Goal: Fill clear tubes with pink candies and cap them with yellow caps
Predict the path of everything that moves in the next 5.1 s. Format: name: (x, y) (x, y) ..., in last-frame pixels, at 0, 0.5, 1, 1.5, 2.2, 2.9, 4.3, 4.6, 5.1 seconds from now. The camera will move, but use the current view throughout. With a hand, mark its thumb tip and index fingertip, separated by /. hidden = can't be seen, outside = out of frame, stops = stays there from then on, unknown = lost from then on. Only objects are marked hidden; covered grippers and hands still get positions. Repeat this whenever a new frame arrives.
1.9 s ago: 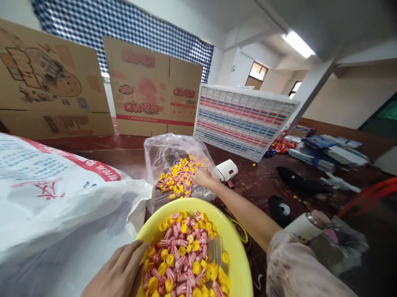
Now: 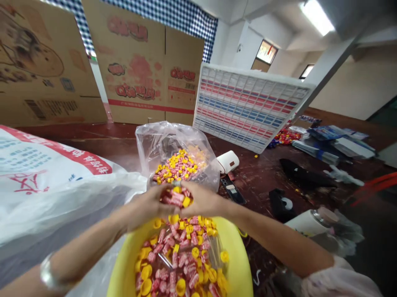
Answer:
handful of pink candies and yellow caps: (176, 197) (175, 158) hidden hidden hidden hidden hidden hidden hidden
handful of pink candies and yellow caps: hidden hidden hidden (181, 279) (177, 285) (181, 158) hidden hidden hidden
left hand: (183, 206)/(180, 188) (174, 153)/(174, 153) (166, 251)/(172, 242) outside/(175, 256) unknown
right hand: (176, 215)/(173, 194) (174, 159)/(176, 156) (183, 204)/(183, 203) outside/(184, 257) outside/(178, 274) (176, 176)/(180, 162) (196, 253)/(185, 222) (194, 257)/(178, 223) (182, 250)/(176, 230)

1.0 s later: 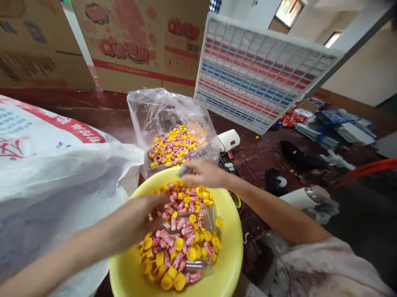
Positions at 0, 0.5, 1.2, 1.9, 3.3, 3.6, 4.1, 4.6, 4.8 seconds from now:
handful of pink candies and yellow caps: hidden (179, 240) (175, 245) (180, 132) hidden hidden hidden hidden hidden
handful of pink candies and yellow caps: hidden hidden hidden hidden (178, 203) (178, 206) (174, 204) (174, 131) (173, 133)
left hand: (165, 218)/(170, 210) (167, 285)/(173, 222) unknown
right hand: (182, 177)/(182, 177) (193, 256)/(182, 223) (177, 280)/(176, 237) (175, 150)/(179, 136) (193, 220)/(183, 195) (191, 224)/(176, 195) (179, 217)/(174, 201) (170, 140)/(172, 135) (172, 134)/(173, 129)

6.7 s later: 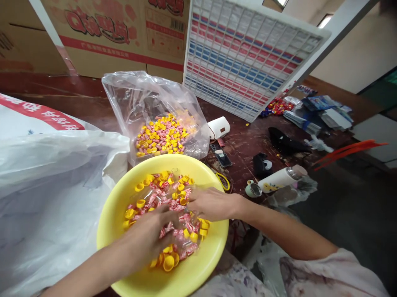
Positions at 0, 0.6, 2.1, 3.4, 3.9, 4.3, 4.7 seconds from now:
bunch of empty clear tubes: hidden hidden hidden (186, 190) (189, 201) (265, 206) hidden
left hand: (171, 230)/(175, 234) (210, 204)/(207, 197) (158, 239)/(165, 240) (162, 199)/(167, 205) (167, 229)/(176, 224) (169, 223)/(177, 217) (170, 230)/(180, 214)
right hand: (197, 212)/(196, 213) (226, 220)/(224, 209) (190, 244)/(187, 245) (187, 203)/(187, 195) (193, 218)/(189, 206) (265, 219)/(259, 216) (255, 205)/(250, 206)

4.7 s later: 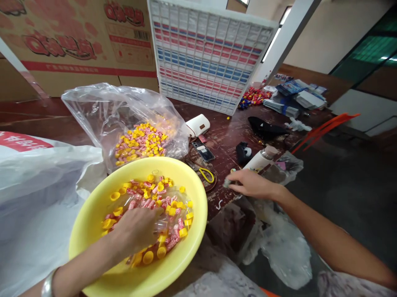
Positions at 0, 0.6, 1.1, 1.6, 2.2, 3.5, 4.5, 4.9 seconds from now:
bunch of empty clear tubes: (159, 223) (159, 228) (155, 216) (259, 215) hidden hidden hidden hidden
bunch of empty clear tubes: hidden hidden hidden hidden hidden hidden (172, 207) (162, 235)
left hand: (150, 229)/(161, 213) (157, 236)/(157, 226) (151, 219)/(153, 212) (258, 227)/(252, 214) (147, 209)/(146, 215) (130, 211)/(138, 211) (136, 215)/(142, 207) (125, 236)/(138, 238)
right hand: (230, 190)/(227, 192) (183, 222)/(180, 219) (182, 214)/(178, 212) (267, 225)/(258, 213) (212, 214)/(214, 217) (180, 215)/(178, 215) (169, 216)/(171, 214) (156, 251)/(164, 236)

